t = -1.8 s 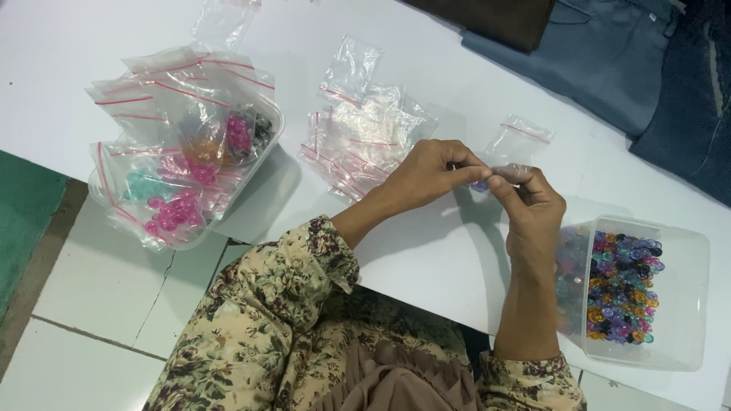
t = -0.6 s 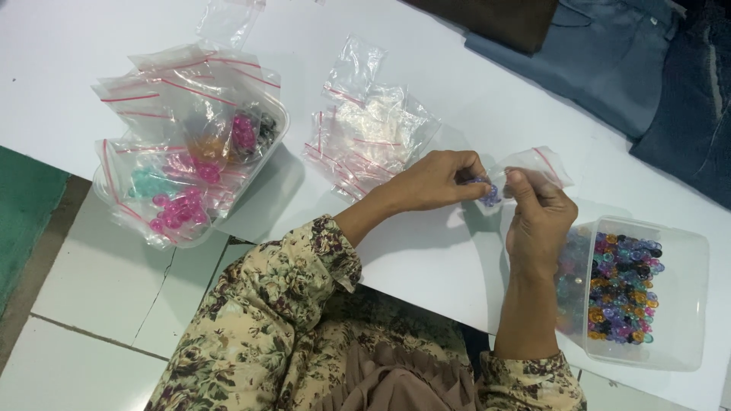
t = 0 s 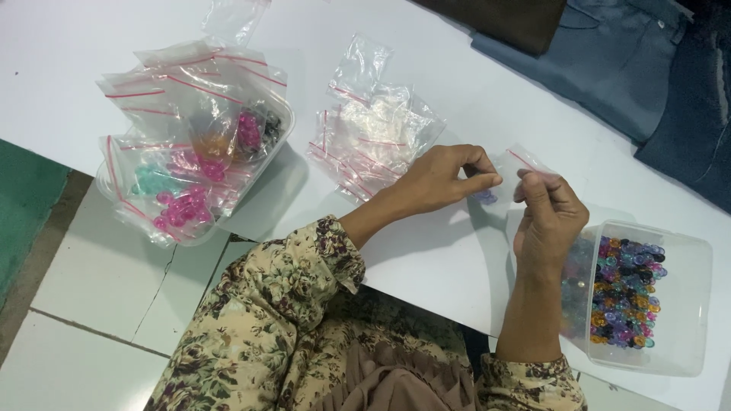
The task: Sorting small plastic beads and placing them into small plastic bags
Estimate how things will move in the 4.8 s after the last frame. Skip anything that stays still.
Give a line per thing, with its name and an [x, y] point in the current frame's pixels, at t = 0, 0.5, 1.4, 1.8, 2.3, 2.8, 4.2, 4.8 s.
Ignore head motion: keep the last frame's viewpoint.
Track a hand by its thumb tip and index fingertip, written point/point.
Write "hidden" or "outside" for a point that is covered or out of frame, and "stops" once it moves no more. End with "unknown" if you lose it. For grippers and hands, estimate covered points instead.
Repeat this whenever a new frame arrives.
small zip bag of purple beads: [509, 178] [493, 175] [483, 182] [463, 181] [241, 178] [174, 170] [157, 180] [157, 180]
left hand: [497, 180]/[491, 180] [494, 168]/[494, 167] [496, 178]/[494, 181] [463, 164]/[469, 183] [126, 211]/[103, 196] [159, 192]/[149, 180] [596, 253]/[600, 254] [519, 217]/[523, 207]
right hand: [529, 174]/[526, 177] [475, 188]/[483, 185] [510, 179]/[505, 182] [493, 178]/[491, 175] [255, 152]/[265, 159] [265, 166]/[263, 136] [630, 292]/[612, 264] [555, 258]/[560, 243]

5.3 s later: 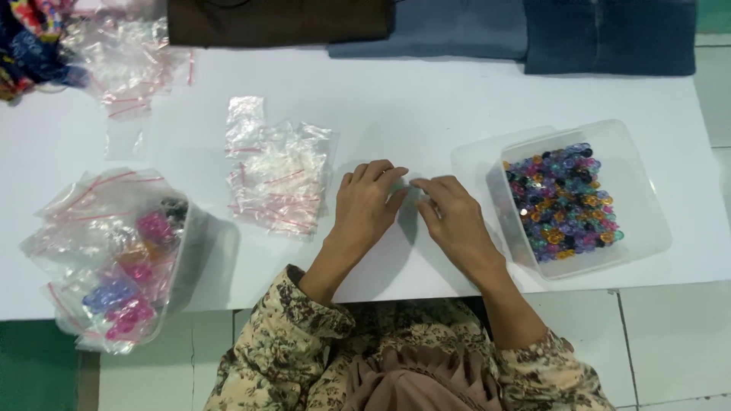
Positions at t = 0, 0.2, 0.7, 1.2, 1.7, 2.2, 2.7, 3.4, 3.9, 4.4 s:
teal bead: [414, 179] [409, 181] [397, 185] stops
teal bead: [438, 193] [429, 191] [411, 188] stops
teal bead: hidden hidden hidden hidden [477, 167] [435, 188] [401, 205] stops
left hand: [400, 192]/[403, 172] [457, 180]/[463, 167] [527, 172]/[530, 182] [524, 170]/[528, 178] [481, 171]/[484, 161] [394, 213]/[396, 202] [500, 197]/[513, 187] [524, 191]/[529, 199] [539, 180]/[538, 191] [547, 174]/[556, 176]
right hand: [420, 199]/[414, 181] [477, 205]/[471, 192] [549, 188]/[548, 182] [541, 198]/[555, 184] [539, 184]/[545, 167] [413, 215]/[413, 204] [537, 219]/[535, 207] [576, 221]/[561, 217] [568, 211]/[561, 211] [575, 211]/[570, 196]

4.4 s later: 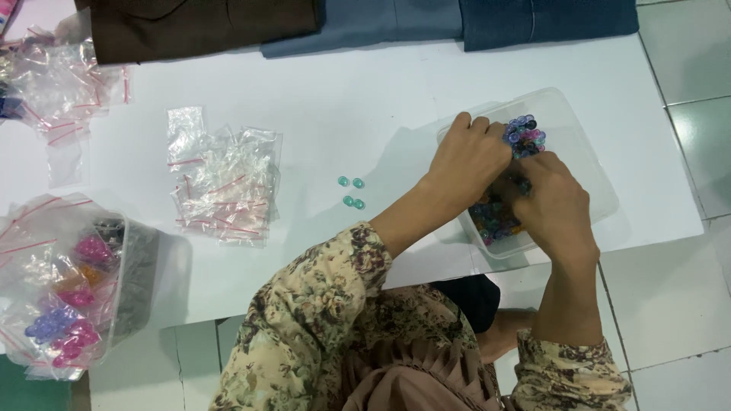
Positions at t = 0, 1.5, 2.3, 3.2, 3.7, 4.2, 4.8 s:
left hand: [483, 153]/[489, 154] [476, 198]/[485, 205] [491, 192]/[492, 205] [340, 239]/[339, 226] [374, 208]/[376, 195] [464, 162]/[469, 160] [464, 150]/[467, 149]
right hand: [512, 187]/[509, 172] [519, 204]/[504, 190] [524, 200]/[509, 175] [365, 246]/[361, 232] [398, 232]/[391, 219] [500, 169]/[488, 150] [480, 174]/[487, 156]

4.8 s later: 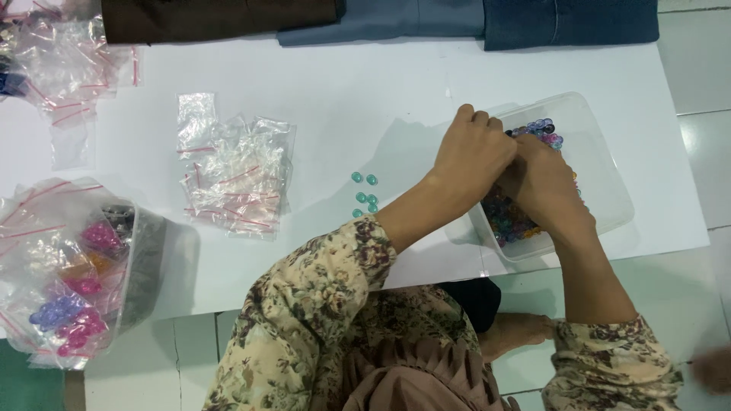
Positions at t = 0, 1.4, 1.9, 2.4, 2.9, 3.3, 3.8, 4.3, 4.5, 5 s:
clear zip bag with red seal: [198, 122] [198, 122] [196, 129] [161, 127] [319, 164] [335, 149] [337, 153] [340, 159] [346, 161] [343, 165]
left hand: [483, 152]/[486, 152] [185, 188]/[180, 156] [189, 194]/[175, 170] [187, 188]/[155, 168] [317, 178]/[312, 170] [332, 156]/[320, 154] [335, 153]/[322, 166] [348, 171]/[331, 129] [353, 179]/[334, 137] [340, 162]/[332, 137]
right hand: [497, 177]/[504, 159] [231, 164]/[230, 155] [206, 158]/[205, 152] [172, 133]/[167, 132] [325, 176]/[320, 174] [335, 156]/[331, 146] [325, 174]/[330, 158] [338, 163]/[338, 160] [362, 147]/[365, 146] [347, 155]/[349, 153]

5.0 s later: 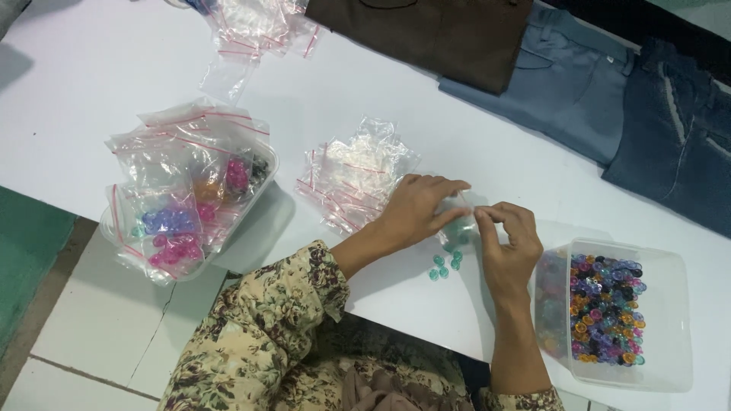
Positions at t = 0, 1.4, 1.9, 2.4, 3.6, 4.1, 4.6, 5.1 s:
clear zip bag with red seal: [459, 213] [457, 221] [457, 228] [456, 195] [454, 213] [453, 204] [455, 206] [461, 216]
left hand: [466, 212]/[466, 186] [471, 258]/[485, 200] [463, 255]/[484, 217] [463, 215]/[474, 169] [467, 240]/[477, 194] [466, 227]/[475, 179] [467, 231]/[476, 184] [471, 241]/[480, 196]
right hand: [478, 209]/[480, 209] [472, 235]/[471, 233] [480, 241]/[465, 232] [449, 229]/[459, 212] [484, 219]/[489, 209] [476, 217]/[481, 207] [458, 232]/[463, 232] [485, 222]/[490, 209]

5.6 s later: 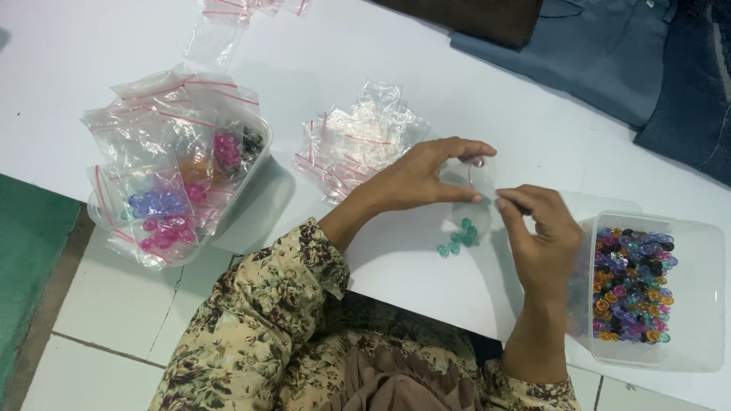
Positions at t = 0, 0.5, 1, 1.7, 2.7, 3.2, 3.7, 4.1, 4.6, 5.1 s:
clear zip bag with red seal: [472, 179] [469, 179] [468, 193] [466, 176] [466, 198] [460, 170] [466, 187] [467, 197] [467, 186] [498, 191]
teal bead: [443, 250] [443, 250] [443, 250] [443, 250] [443, 250] [443, 250] [488, 212] hidden hidden hidden
teal bead: [455, 248] [455, 248] [455, 248] [455, 248] [455, 248] [474, 231] [495, 212] hidden hidden hidden
left hand: [481, 203]/[491, 151] [480, 204]/[491, 152] [482, 221]/[495, 170] [477, 204]/[488, 149] [477, 224]/[492, 179] [473, 199]/[480, 145] [477, 214]/[489, 164] [478, 222]/[493, 175] [482, 179]/[504, 163] [483, 175]/[505, 168]
right hand: [499, 197]/[503, 188] [466, 227]/[461, 216] [492, 199]/[502, 185] [454, 246]/[452, 235] [486, 209]/[493, 193] [434, 265]/[434, 241] [482, 220]/[488, 203] [488, 209]/[495, 192] [510, 198]/[521, 180] [487, 199]/[502, 204]

